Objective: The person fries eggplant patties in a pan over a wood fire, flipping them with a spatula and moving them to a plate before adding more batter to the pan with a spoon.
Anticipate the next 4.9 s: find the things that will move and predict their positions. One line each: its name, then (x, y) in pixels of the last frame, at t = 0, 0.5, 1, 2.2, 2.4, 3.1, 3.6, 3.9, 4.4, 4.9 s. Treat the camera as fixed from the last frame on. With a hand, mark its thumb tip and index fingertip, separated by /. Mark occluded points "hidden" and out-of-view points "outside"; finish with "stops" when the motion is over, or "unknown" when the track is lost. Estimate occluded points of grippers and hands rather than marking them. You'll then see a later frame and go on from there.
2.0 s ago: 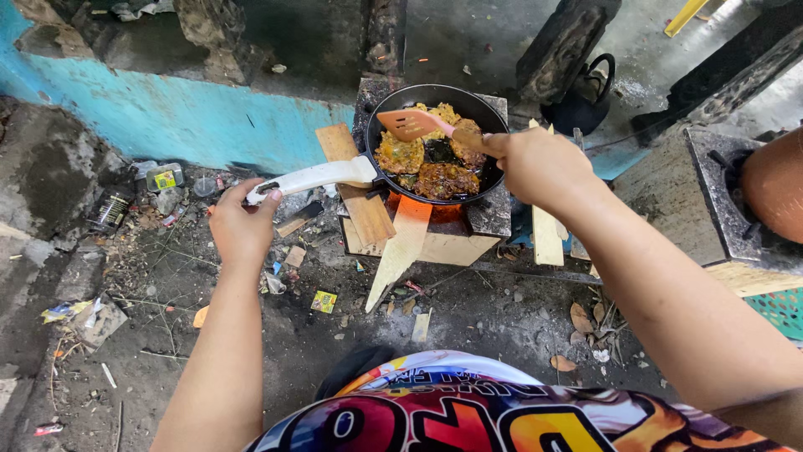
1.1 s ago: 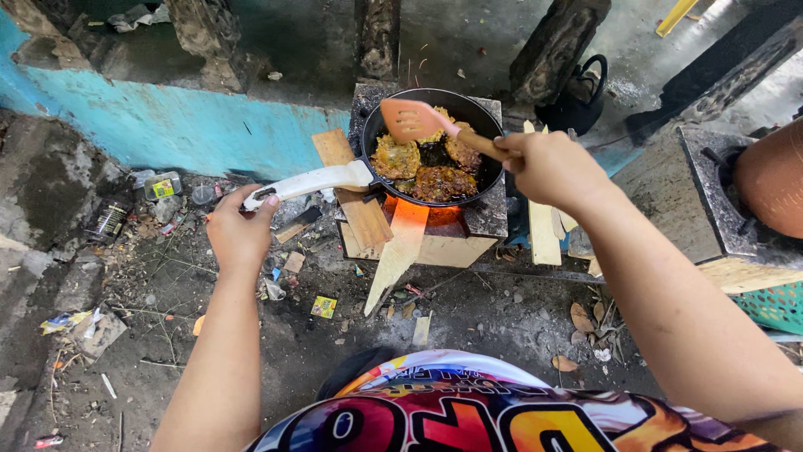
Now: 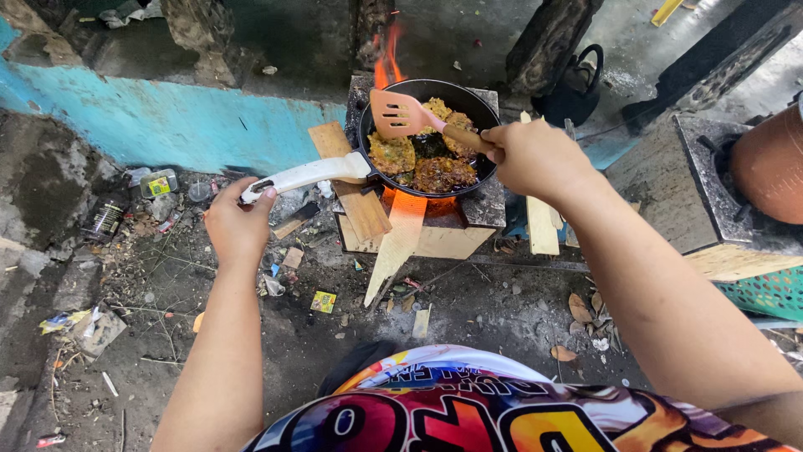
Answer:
pink slotted spatula with wooden handle: (443, 127) (438, 149) (447, 122) (458, 148) (447, 152) (441, 127) (477, 133) (465, 135) stops
round golden eggplant patty: (391, 153) (391, 153) (391, 153) (386, 141) (373, 145) (389, 146) stops
right hand: (496, 157)/(484, 141) (494, 180)/(478, 161) (508, 160)/(494, 139) (520, 160)/(518, 173) (505, 171)/(499, 171) (517, 155)/(492, 131) (555, 164)/(534, 137) (533, 164)/(510, 142) (520, 156)/(510, 137) (519, 159)/(513, 147)

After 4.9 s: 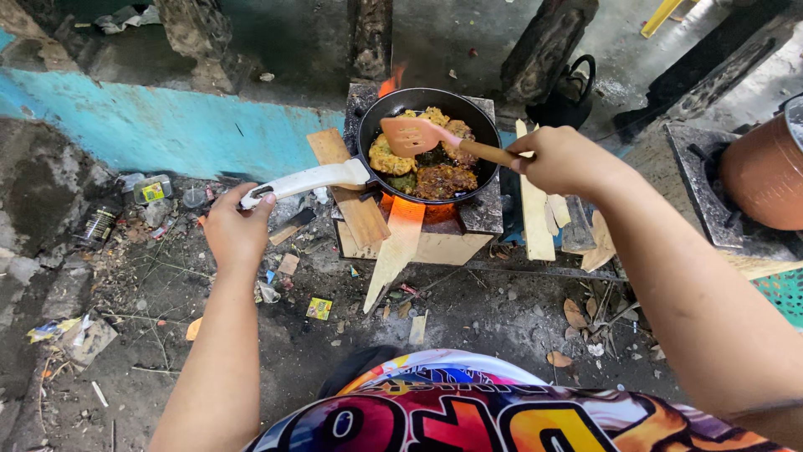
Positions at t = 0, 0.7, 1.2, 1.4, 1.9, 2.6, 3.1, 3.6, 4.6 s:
pink slotted spatula with wooden handle: (455, 142) (455, 146) (438, 156) (448, 149) (448, 133) (445, 128) (446, 130) (448, 130) (461, 135)
right hand: (514, 166)/(508, 154) (526, 172)/(514, 156) (503, 188)/(490, 178) (509, 179)/(496, 168) (502, 166)/(489, 146) (506, 160)/(494, 137) (500, 163)/(492, 153) (501, 164)/(491, 144) (518, 170)/(506, 153)

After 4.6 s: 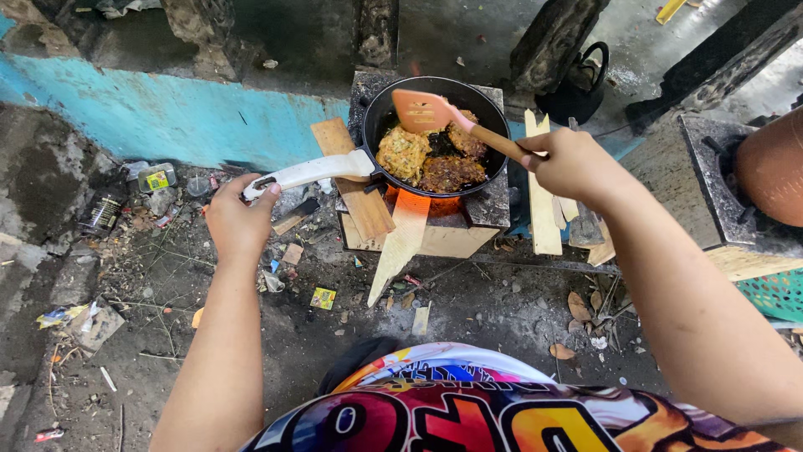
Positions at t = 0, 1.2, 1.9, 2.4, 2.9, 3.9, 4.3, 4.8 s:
pink slotted spatula with wooden handle: (468, 126) (452, 141) (463, 131) (493, 102) (481, 139) (480, 86) (486, 102) (467, 107)
ragged yellow eggplant patty: (430, 113) (430, 113) (430, 113) (430, 113) (430, 113) (419, 92) (421, 112) (426, 118)
right hand: (525, 162)/(514, 145) (505, 176)/(498, 158) (513, 170)/(505, 147) (545, 143)/(534, 122) (534, 184)/(524, 159) (529, 130)/(518, 104) (543, 137)/(526, 116) (524, 144)/(506, 125)

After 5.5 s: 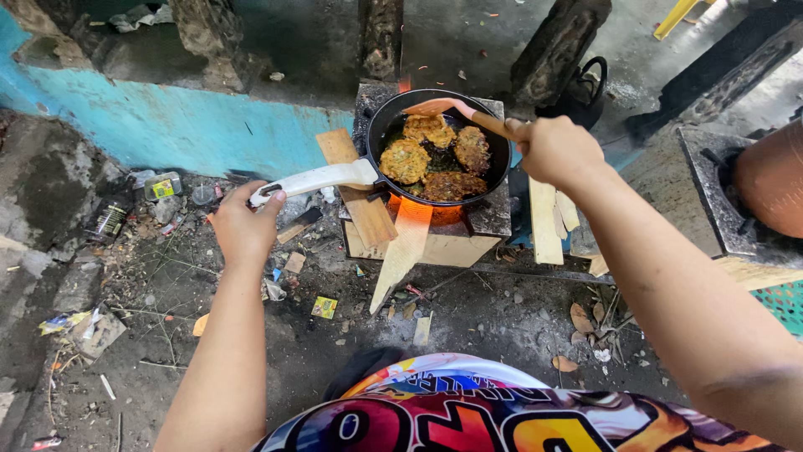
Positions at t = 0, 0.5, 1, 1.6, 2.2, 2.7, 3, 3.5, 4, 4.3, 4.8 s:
pink slotted spatula with wooden handle: (470, 113) (465, 123) (482, 134) (480, 136) (472, 136) (467, 160) (468, 161) (478, 163) (476, 150) (489, 132) (525, 140)
right hand: (525, 146)/(511, 131) (520, 168)/(505, 158) (539, 176)/(514, 159) (534, 180)/(514, 162) (531, 173)/(505, 154) (532, 197)/(504, 173) (539, 194)/(513, 171) (554, 198)/(531, 169) (540, 187)/(518, 161) (550, 175)/(535, 145) (580, 186)/(571, 156)

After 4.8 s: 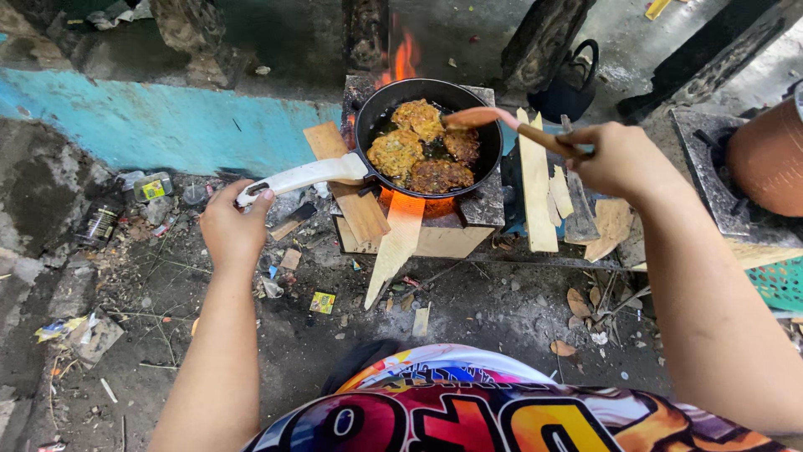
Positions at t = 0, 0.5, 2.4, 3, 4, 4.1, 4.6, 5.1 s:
pink slotted spatula with wooden handle: (514, 123) (512, 130) (564, 131) (518, 135) (477, 165) (476, 168) stops
green-rimmed white plate of cooked patties: hidden hidden hidden (289, 94) (272, 123) (270, 124) (285, 135) (275, 135)
dark brown oval eggplant patty: (440, 177) (440, 177) (440, 177) (440, 177) (414, 158) stops
right hand: (572, 167)/(562, 138) (563, 176)/(560, 149) (628, 168)/(623, 154) (596, 132)/(582, 131) (536, 180)/(530, 170) (537, 186)/(531, 178) (524, 205)/(521, 185) (528, 204)/(526, 186)

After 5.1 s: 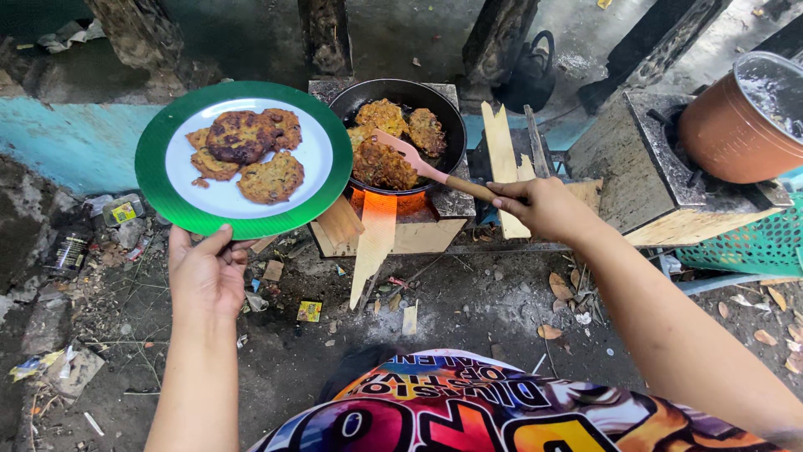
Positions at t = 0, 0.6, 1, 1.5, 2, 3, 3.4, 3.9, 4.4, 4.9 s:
pink slotted spatula with wooden handle: (443, 178) (441, 178) (443, 178) (446, 178) (447, 174) (436, 64) (474, 107) (479, 108) (452, 133) (448, 169)
green-rimmed white plate of cooked patties: (243, 159) (243, 164) (230, 162) (229, 163) (230, 161) (287, 150) (258, 152) (258, 151) (243, 160) (238, 176)
small browned eggplant patty: (425, 132) (425, 132) (425, 132) (425, 132) (425, 132) (425, 132) (425, 132) (426, 147) (401, 176) (389, 170)
dark brown oval eggplant patty: (384, 164) (382, 165) (382, 168) (384, 168) (385, 166) (321, 136) (297, 138) (298, 137) (285, 144) (277, 158)
left hand: (226, 227)/(204, 205) (229, 233)/(199, 209) (222, 234)/(189, 210) (220, 234)/(189, 211) (225, 233)/(190, 211) (266, 218)/(241, 193) (249, 221)/(222, 197) (248, 219)/(220, 197) (236, 228)/(203, 206) (230, 244)/(203, 223)
right hand: (495, 205)/(492, 188) (493, 205)/(488, 187) (496, 201)/(490, 186) (499, 198)/(494, 184) (502, 176)/(497, 180) (501, 103)/(494, 80) (532, 152)/(498, 116) (549, 138)/(512, 114) (520, 146)/(505, 130) (514, 172)/(500, 161)

